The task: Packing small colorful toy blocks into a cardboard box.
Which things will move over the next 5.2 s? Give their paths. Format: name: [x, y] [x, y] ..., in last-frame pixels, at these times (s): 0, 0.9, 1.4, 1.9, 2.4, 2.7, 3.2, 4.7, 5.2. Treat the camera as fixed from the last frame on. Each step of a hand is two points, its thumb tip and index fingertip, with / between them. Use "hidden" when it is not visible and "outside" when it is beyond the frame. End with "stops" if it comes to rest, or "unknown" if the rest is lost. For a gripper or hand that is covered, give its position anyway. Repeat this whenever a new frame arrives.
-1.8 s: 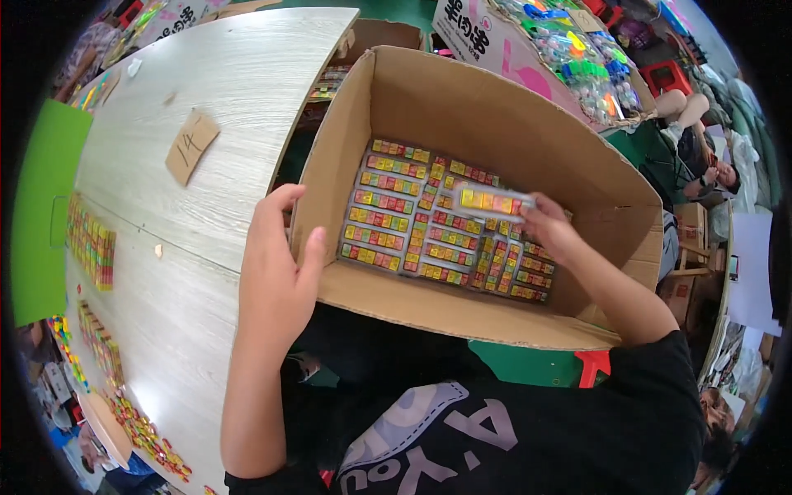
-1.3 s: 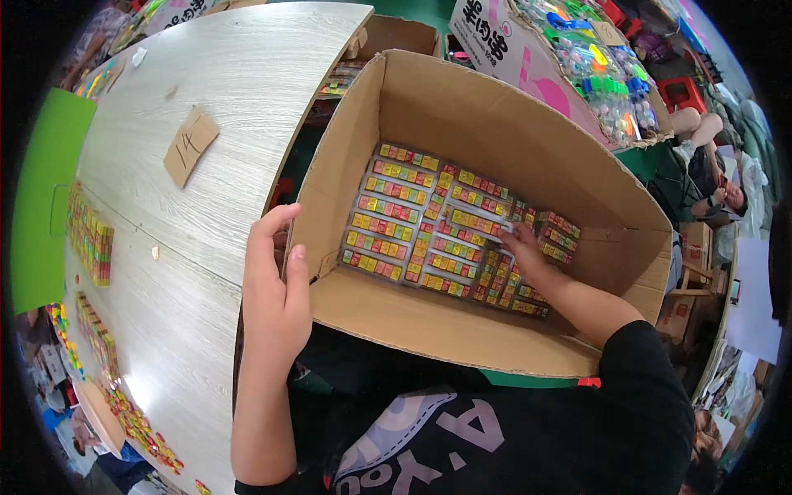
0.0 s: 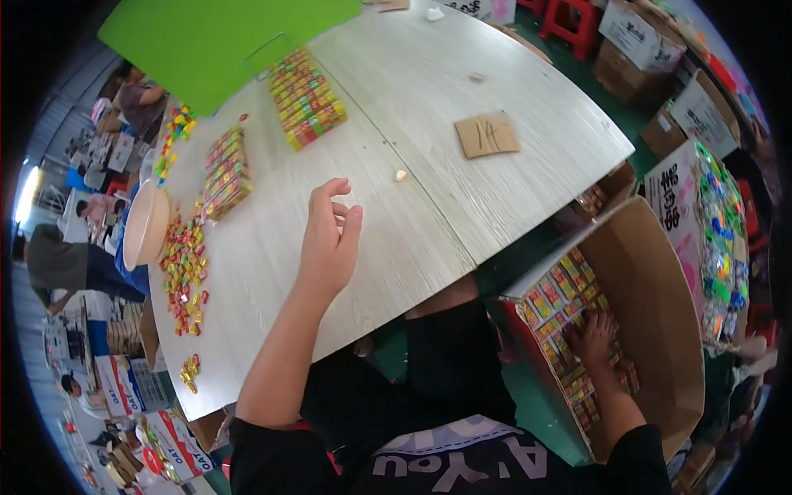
clear pack of colorful blocks: [317, 126] [317, 126] [317, 126] [317, 126] [328, 133] [393, 138] [636, 317] [563, 339] hidden
left hand: [358, 213]/[347, 184] [328, 209]/[316, 191] [324, 196]/[315, 182] [298, 140]/[285, 146] [309, 148]/[295, 150] [349, 155]/[336, 148] [564, 273]/[564, 241] [528, 271]/[541, 249] [371, 249]/[373, 222]
right hand: [576, 328]/[591, 314] [585, 325]/[596, 311] [603, 315]/[606, 314] [402, 101]/[416, 90] [341, 120]/[360, 117] [425, 133]/[430, 135] [653, 333]/[651, 324] [575, 351]/[583, 355] [666, 305]/[664, 301]

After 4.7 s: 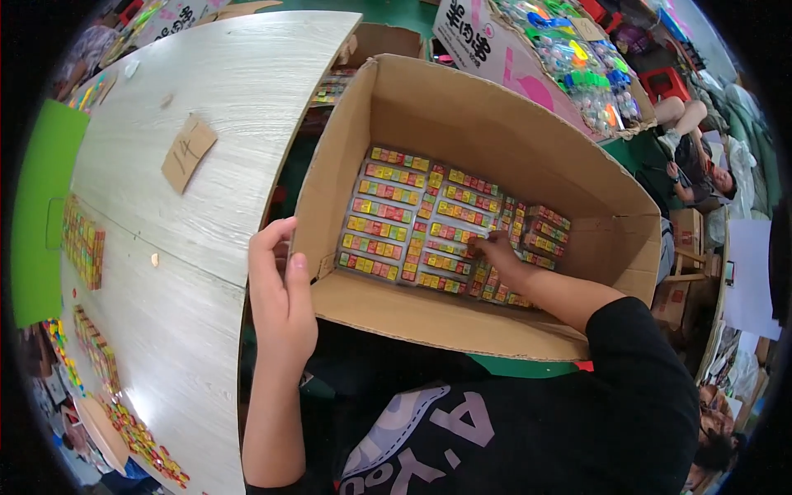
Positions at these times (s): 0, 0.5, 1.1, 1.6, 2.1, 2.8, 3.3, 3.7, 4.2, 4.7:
clear pack of colorful blocks: [97, 259] [97, 259] [103, 251] [111, 252] [529, 203] [506, 214] [500, 211] stops
left hand: [295, 257]/[292, 221] [178, 350]/[162, 329] [94, 279]/[96, 288] [100, 279]/[100, 270] [480, 152]/[465, 129] [302, 254]/[308, 227] [291, 251]/[306, 229] stops
right hand: [473, 238]/[486, 234] [521, 142]/[516, 139] [98, 219]/[114, 194] [130, 225]/[152, 211] [552, 251]/[519, 224] [502, 228]/[498, 232] [495, 228]/[498, 223] [490, 226]/[497, 208] [491, 211]/[497, 208] [490, 212]/[492, 212]

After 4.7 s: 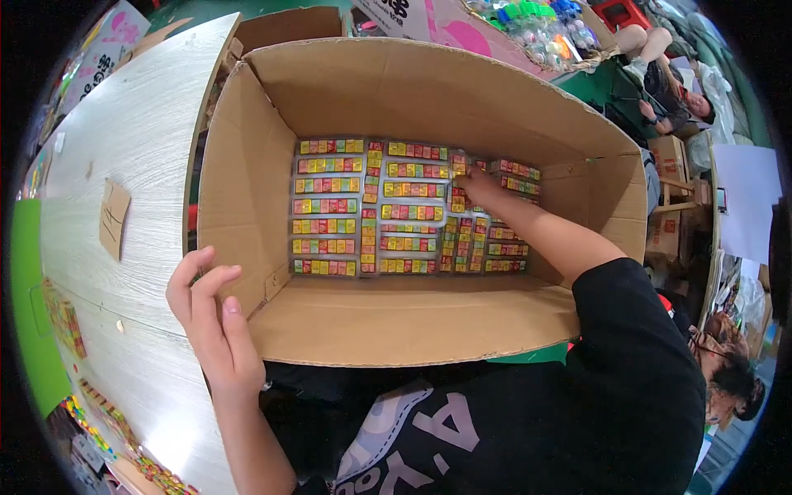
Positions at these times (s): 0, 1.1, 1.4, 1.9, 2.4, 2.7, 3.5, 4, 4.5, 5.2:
clear pack of colorful blocks: [77, 333] [77, 333] [77, 333] [80, 316] [97, 328] [281, 225] [480, 183] [474, 183] stops
left hand: [222, 305]/[228, 276] [146, 383]/[131, 373] [100, 374]/[94, 372] [81, 341]/[79, 349] [88, 346]/[80, 338] [158, 214]/[149, 148] [219, 282]/[202, 241] stops
right hand: [449, 180]/[452, 179] [483, 171]/[490, 184] [80, 317]/[84, 304] [73, 305]/[72, 268] [96, 321]/[108, 295] [345, 254]/[325, 206] [482, 192]/[477, 196] [468, 191]/[472, 188] [464, 192]/[470, 184] [470, 185]/[468, 181]

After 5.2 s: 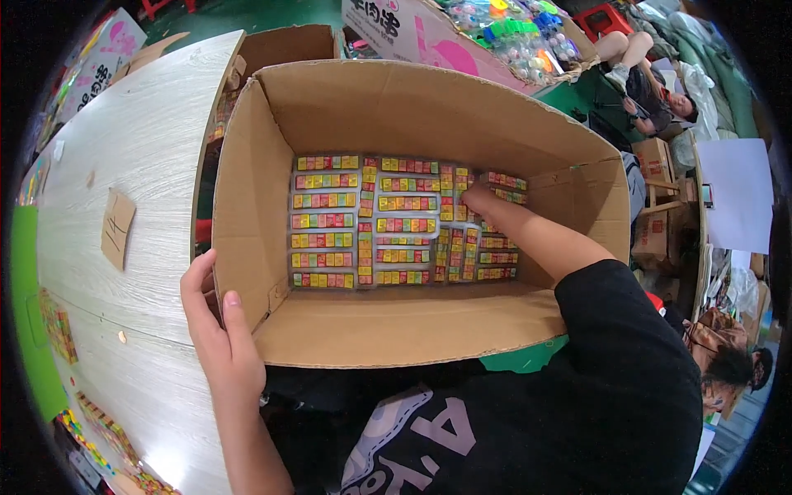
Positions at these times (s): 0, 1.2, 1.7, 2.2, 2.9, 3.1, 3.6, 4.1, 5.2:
right hand: [462, 197]/[460, 193] [447, 185]/[452, 190] [447, 191]/[463, 180] [464, 199]/[469, 184] [461, 195]/[466, 178] [463, 195]/[469, 184] [437, 201]/[439, 180] [441, 194]/[439, 182] [452, 190]/[468, 174]

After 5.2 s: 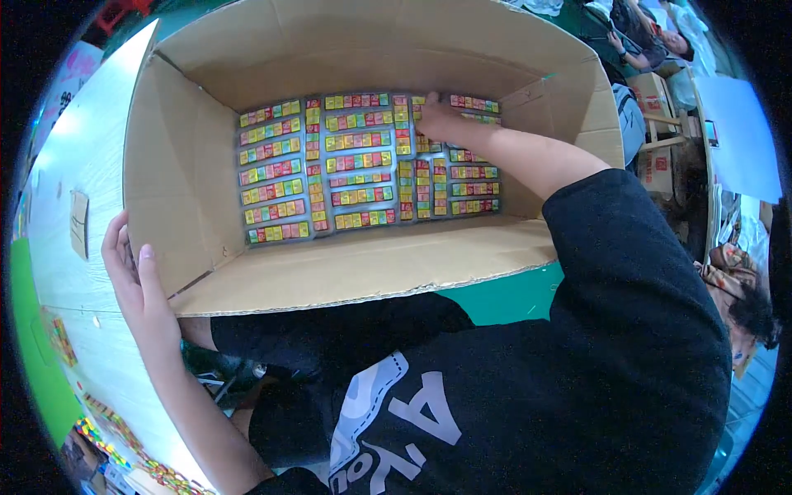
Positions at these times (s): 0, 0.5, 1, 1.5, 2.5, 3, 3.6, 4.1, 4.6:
clear pack of colorful blocks: hidden hidden [126, 449] [126, 449] [130, 450] [126, 257] [345, 47] [394, 113] [462, 190]
left hand: [143, 247]/[127, 213] [137, 252]/[123, 218] [138, 405]/[130, 396] [134, 445]/[138, 452] [135, 446]/[128, 435] [109, 234]/[117, 192] outside/[318, 7] [261, 99]/[247, 73] [164, 273]/[154, 239]
right hand: [415, 122]/[433, 104] [419, 118]/[424, 105] [401, 63]/[406, 64] [112, 410]/[107, 394] [118, 412]/[116, 402] [274, 220]/[236, 169] [402, 144]/[365, 93] [426, 161]/[402, 133] [471, 212]/[459, 202]

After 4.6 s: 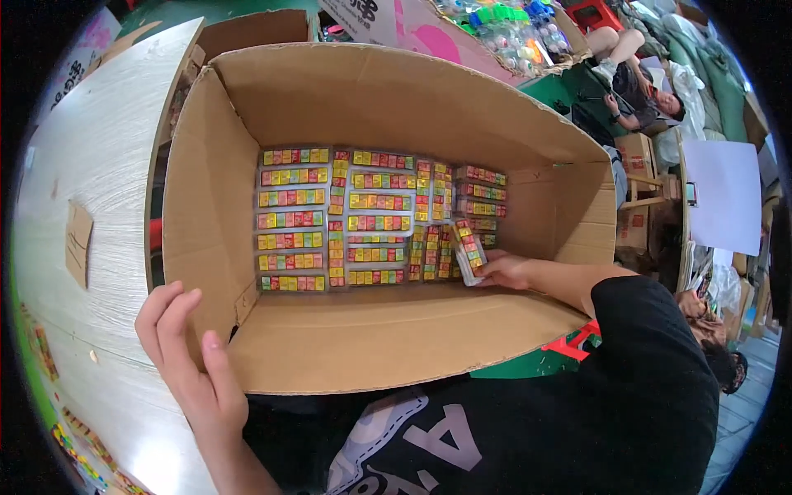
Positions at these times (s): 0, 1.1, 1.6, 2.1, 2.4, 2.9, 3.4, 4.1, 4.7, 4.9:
clear pack of colorful blocks: [469, 250] [463, 213] [461, 209] [461, 208] [459, 203] [461, 201] hidden hidden hidden hidden
left hand: [206, 335]/[193, 294] [209, 351]/[202, 293] [210, 351]/[200, 291] [209, 350]/[199, 290] [208, 350]/[198, 289] [214, 345]/[205, 288] [221, 370]/[209, 352] [133, 476]/[128, 475] [103, 447]/[102, 449] [106, 447]/[104, 450]
right hand: [475, 272]/[462, 259] [462, 234]/[458, 229] [456, 234]/[457, 232] [462, 246]/[452, 213] [455, 234]/[452, 202] [456, 225]/[452, 194] [438, 216]/[433, 193] [487, 127]/[491, 114] [93, 431]/[85, 411] [86, 414]/[72, 385]

